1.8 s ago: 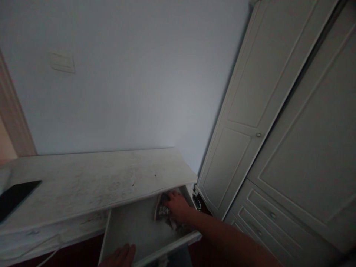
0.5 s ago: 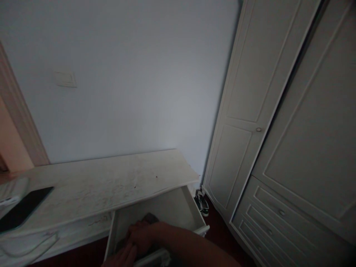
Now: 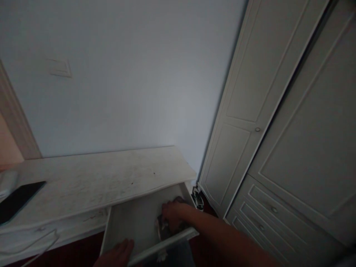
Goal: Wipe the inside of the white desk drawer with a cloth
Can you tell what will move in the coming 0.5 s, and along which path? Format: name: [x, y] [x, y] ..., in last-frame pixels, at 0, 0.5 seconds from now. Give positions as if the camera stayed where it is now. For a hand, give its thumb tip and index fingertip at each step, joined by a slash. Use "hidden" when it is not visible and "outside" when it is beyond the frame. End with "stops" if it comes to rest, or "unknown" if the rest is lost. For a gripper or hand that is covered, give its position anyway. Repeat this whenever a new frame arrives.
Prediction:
gray-brown patterned cloth: [171, 217] [164, 203]
right hand: [169, 233]/[163, 226] [153, 205]/[148, 194]

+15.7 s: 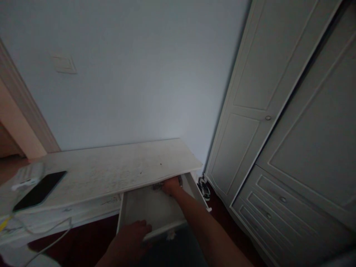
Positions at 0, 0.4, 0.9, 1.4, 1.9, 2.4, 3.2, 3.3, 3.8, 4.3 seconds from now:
gray-brown patterned cloth: [167, 184] [147, 190] [141, 207] [177, 191] [162, 204] [171, 201] [188, 195] [195, 206] [163, 228] [187, 217]
left hand: [147, 245]/[151, 233] [148, 247]/[151, 231] [145, 243]/[153, 222] [150, 238]/[147, 230] [150, 237]/[147, 229] [150, 237]/[146, 228] [150, 236]/[146, 230] [150, 236]/[146, 229] [148, 235]/[146, 231] [150, 236]/[149, 225]
right hand: [160, 184]/[160, 174] [144, 193]/[141, 181] [141, 222]/[139, 221] [179, 194]/[175, 188] [161, 217]/[156, 205] unknown

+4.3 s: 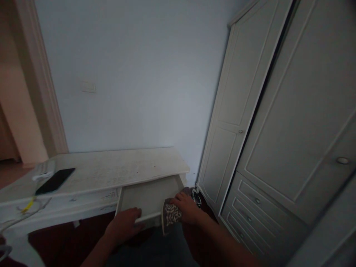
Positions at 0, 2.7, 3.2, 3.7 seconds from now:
gray-brown patterned cloth: [174, 211] [131, 218] [137, 221] [169, 206]
left hand: [141, 224]/[140, 217] [121, 204]/[112, 202] [137, 235]/[152, 209] [180, 221]/[184, 208]
right hand: [174, 218]/[169, 203] [163, 207]/[159, 199] [178, 209]/[178, 200] [160, 211]/[159, 203]

